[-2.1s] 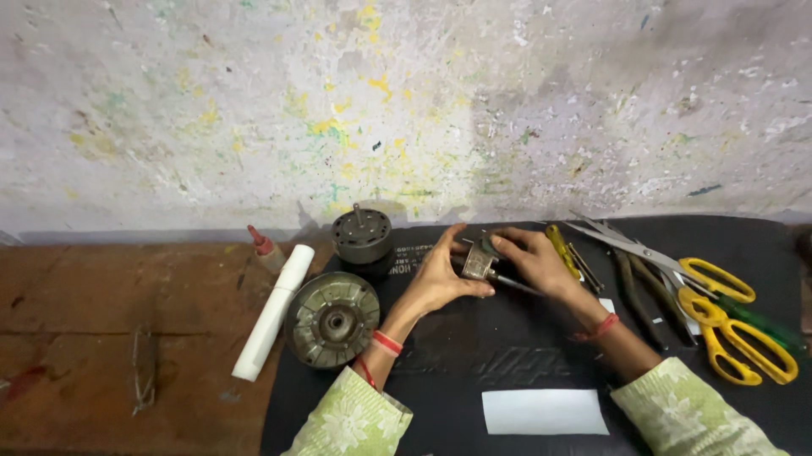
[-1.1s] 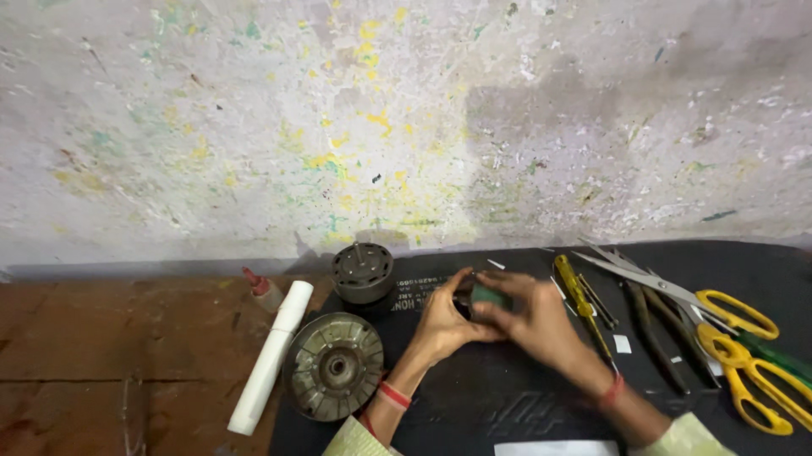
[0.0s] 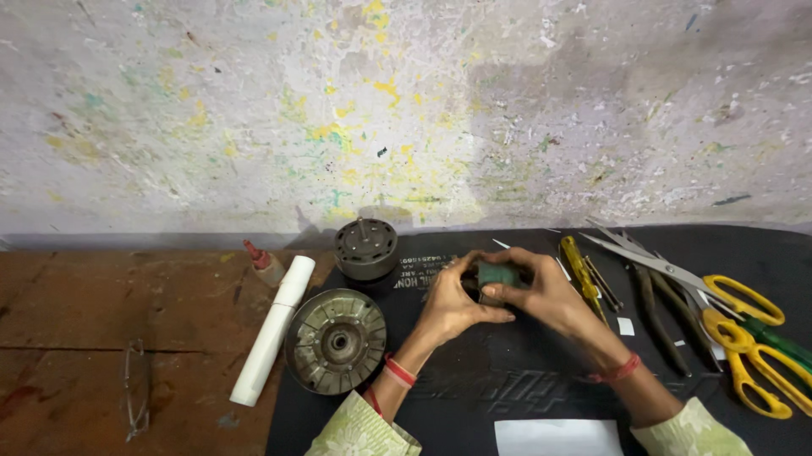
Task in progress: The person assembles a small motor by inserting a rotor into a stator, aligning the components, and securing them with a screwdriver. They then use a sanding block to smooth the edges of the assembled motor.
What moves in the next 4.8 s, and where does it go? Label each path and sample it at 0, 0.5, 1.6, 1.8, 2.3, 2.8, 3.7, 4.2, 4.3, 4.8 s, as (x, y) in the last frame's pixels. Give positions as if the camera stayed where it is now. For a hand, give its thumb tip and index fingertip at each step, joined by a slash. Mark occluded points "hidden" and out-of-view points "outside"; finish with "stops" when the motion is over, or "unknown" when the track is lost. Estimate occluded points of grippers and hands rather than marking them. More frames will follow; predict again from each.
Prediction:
green-backed sandpaper piece: (497, 275) (504, 251) (550, 240) (514, 254) (496, 271) (510, 261) (506, 274) (507, 267) (490, 278) (503, 263)
left hand: (508, 317)/(491, 259) (511, 321)/(489, 249) (508, 318)/(487, 260) (511, 313)/(482, 248) (510, 316)/(474, 239) (507, 315)/(475, 235) stops
right hand: (487, 291)/(487, 261) (494, 259)/(495, 251) (550, 240)/(556, 224) (544, 260)/(536, 243) (501, 279)/(498, 257) (500, 259)/(500, 260) (496, 274)/(497, 260) (493, 270)/(490, 262) (489, 277)/(490, 256) (496, 264)/(492, 259)

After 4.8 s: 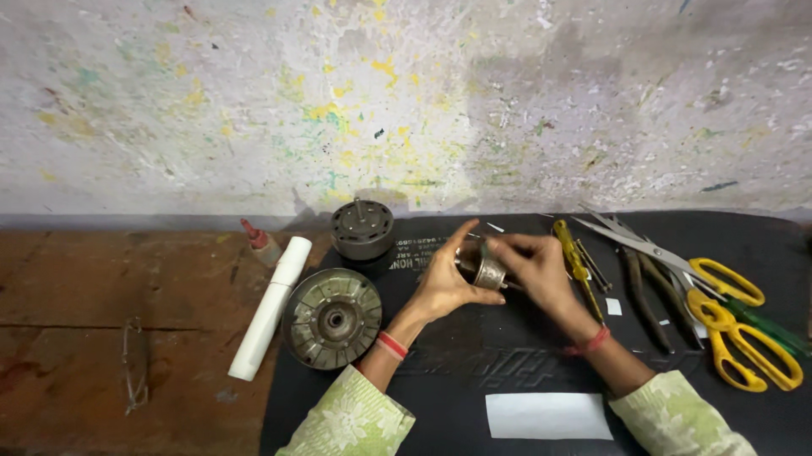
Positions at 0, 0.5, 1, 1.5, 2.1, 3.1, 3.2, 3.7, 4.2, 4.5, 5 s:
green-backed sandpaper piece: (497, 247) (497, 245) (512, 250) (519, 270) (526, 252) (497, 249) (494, 247) (493, 260) (500, 252) (507, 248) (492, 264)
left hand: (500, 301)/(476, 220) (501, 297)/(472, 219) (492, 310)/(484, 240) (493, 300)/(488, 246) (501, 308)/(489, 242) (506, 294)/(486, 257) (507, 293)/(486, 259) (507, 297)/(487, 252) stops
right hand: (490, 248)/(487, 243) (497, 243)/(491, 236) (509, 247)/(509, 244) (510, 280)/(515, 282) (527, 254)/(525, 251) (485, 247)/(486, 259) (487, 247)/(492, 243) (487, 257)/(490, 236) (486, 260)/(486, 250) (487, 250)/(491, 256) (476, 266)/(490, 245)

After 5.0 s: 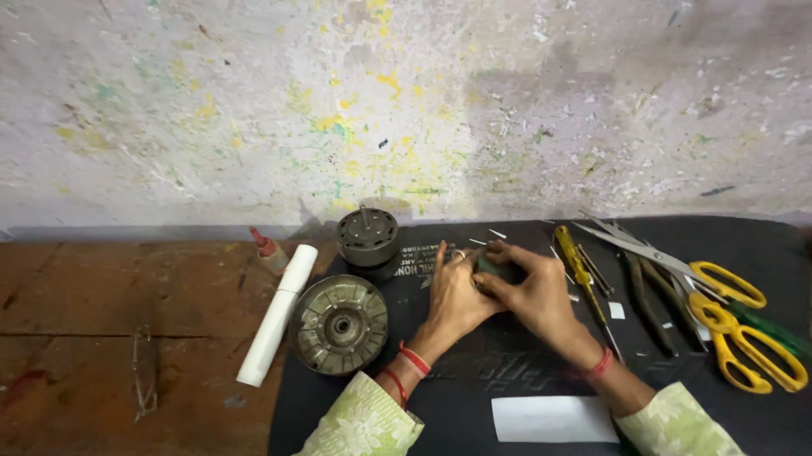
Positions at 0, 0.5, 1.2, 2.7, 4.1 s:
green-backed sandpaper piece: (497, 267) (504, 250) (495, 268) (505, 256) (504, 256)
right hand: (481, 269)/(495, 248) (489, 257)/(494, 256) (494, 274)/(496, 266) (500, 267)/(496, 257) (498, 266)/(494, 254)

